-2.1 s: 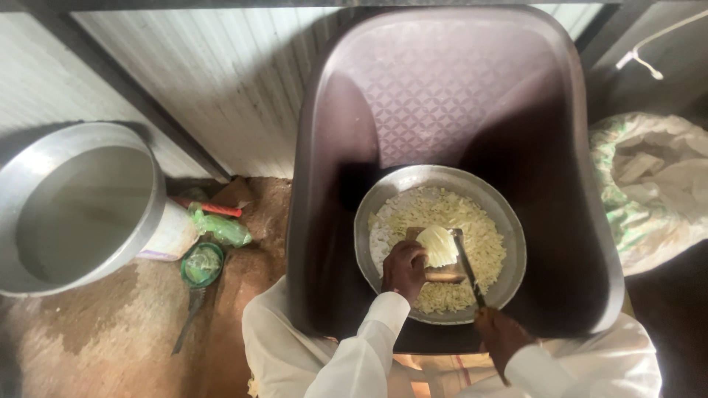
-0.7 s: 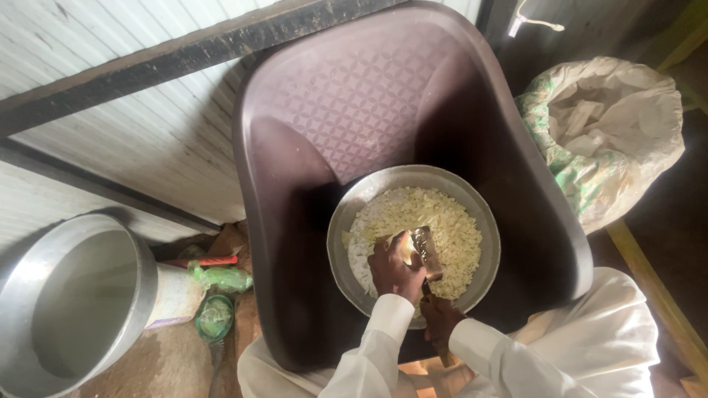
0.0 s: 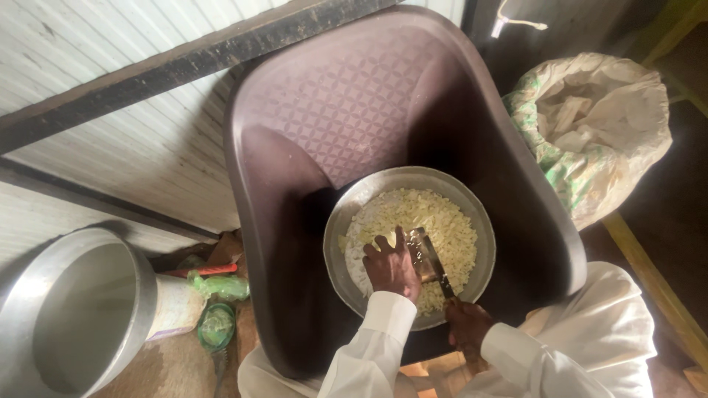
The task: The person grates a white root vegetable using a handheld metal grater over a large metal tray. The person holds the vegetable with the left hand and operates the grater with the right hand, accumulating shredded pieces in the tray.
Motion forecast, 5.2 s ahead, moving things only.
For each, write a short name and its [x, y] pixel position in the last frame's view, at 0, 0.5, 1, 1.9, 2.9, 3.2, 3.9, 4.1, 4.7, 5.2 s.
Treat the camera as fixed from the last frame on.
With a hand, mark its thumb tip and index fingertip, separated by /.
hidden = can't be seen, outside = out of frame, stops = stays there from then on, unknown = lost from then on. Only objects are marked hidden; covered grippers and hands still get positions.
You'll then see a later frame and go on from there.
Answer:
knife with dark blade and wooden handle: [445, 284] [451, 291] [439, 287] [436, 285] [428, 286] [428, 284] [430, 283] [430, 283] [433, 279] [427, 273]
pale cabbage chunk: [397, 252] [415, 252] [409, 256] [404, 257] [401, 253] [402, 252] [408, 247] [409, 248] [405, 254] [406, 254]
left hand: [405, 271]/[394, 228] [427, 271]/[414, 228] [399, 267]/[406, 242] [407, 263]/[405, 245] [399, 260]/[405, 246] [407, 268]/[405, 247] [411, 269]/[408, 246] [417, 276]/[407, 248] [400, 263]/[403, 249] [405, 267]/[404, 249]
right hand: [447, 306]/[443, 317] [453, 311]/[448, 313] [438, 306]/[434, 309] [435, 302]/[433, 305] [425, 309]/[427, 311] [427, 305]/[430, 312] [428, 303]/[428, 306] [430, 305]/[429, 305] [434, 302]/[439, 306] [423, 291]/[428, 295]

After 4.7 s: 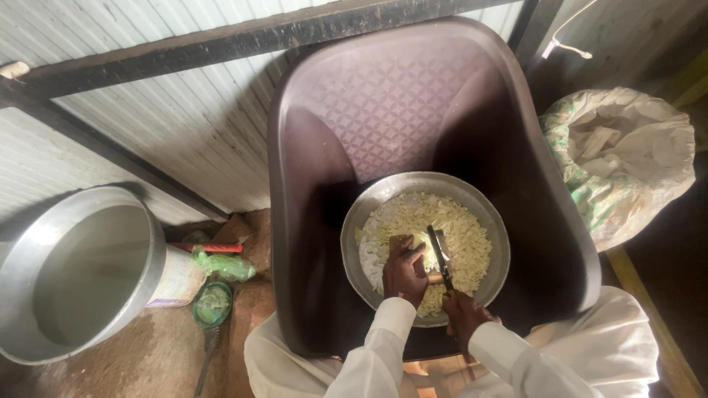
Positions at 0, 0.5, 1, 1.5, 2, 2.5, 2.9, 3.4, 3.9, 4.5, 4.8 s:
knife with dark blade and wooden handle: [447, 279] [438, 273] [440, 286] [442, 283] [437, 279] [434, 273] [433, 285] [447, 289] [437, 283] stops
left hand: [418, 258]/[423, 245] [421, 263]/[423, 245] [430, 276]/[424, 248] [414, 259]/[420, 245] stops
right hand: [447, 300]/[448, 305] [433, 290]/[436, 296] [437, 306]/[438, 317] [440, 302]/[444, 312] [435, 300]/[439, 309] [428, 290]/[428, 299] [429, 311]/[433, 309] [447, 310]/[449, 319] [435, 303]/[439, 314] [429, 305]/[444, 310] [434, 304]/[446, 307]

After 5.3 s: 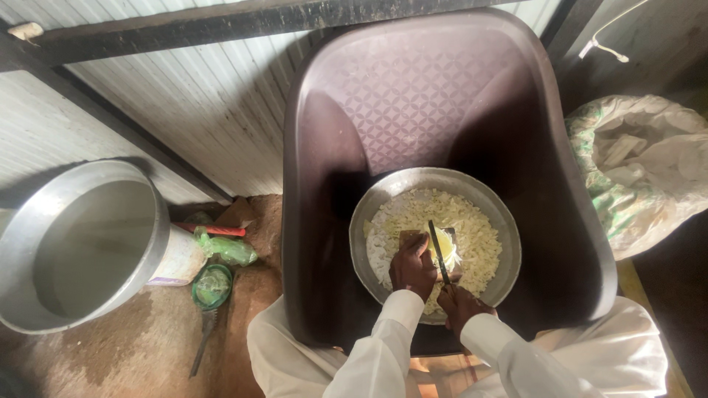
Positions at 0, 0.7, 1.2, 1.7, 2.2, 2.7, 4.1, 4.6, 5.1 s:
knife with dark blade and wooden handle: [445, 274] [439, 272] [438, 277] [442, 293] [485, 295] [523, 312] [516, 300] [462, 236] [479, 218]
pale cabbage chunk: [440, 245] [440, 247] [440, 240] [441, 242] [445, 240] [456, 240] [448, 252] stops
left hand: [425, 250]/[427, 235] [424, 249]/[427, 237] [424, 248]/[425, 235] [426, 247]/[426, 233] [426, 251]/[431, 226] [438, 238]/[447, 227] [420, 246]/[460, 255] [437, 250]/[462, 236] [436, 253]/[460, 233]
right hand: [439, 294]/[445, 304] [433, 285]/[436, 295] [430, 293]/[434, 298] [443, 316]/[445, 324] [486, 320]/[483, 333] [522, 333]/[516, 346] [500, 323]/[501, 329] [457, 263]/[465, 259] [471, 241]/[470, 244]

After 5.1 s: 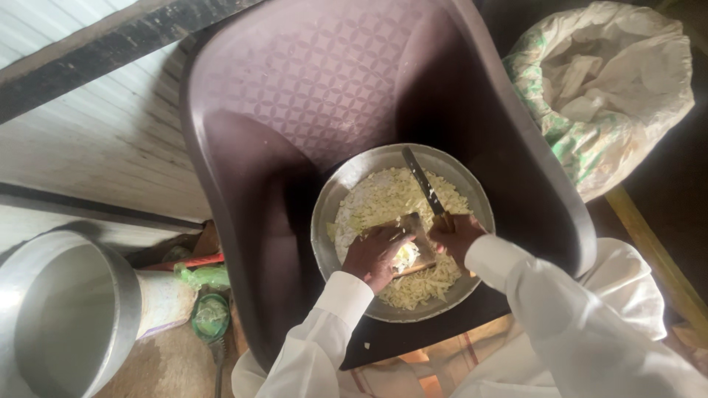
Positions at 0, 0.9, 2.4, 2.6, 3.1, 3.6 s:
knife with dark blade and wooden handle: [436, 206] [408, 208] [418, 220] [418, 219] [417, 219] [412, 215]
left hand: [393, 260]/[411, 234] [385, 257]/[398, 217] [397, 266]/[395, 226] [399, 273]/[394, 227] [398, 264]/[398, 227] [403, 268]/[397, 230]
right hand: [432, 233]/[433, 234] [406, 233]/[409, 234] [418, 249]/[418, 254] [413, 244]/[415, 246] [408, 254]/[415, 252] [408, 249]/[413, 250]

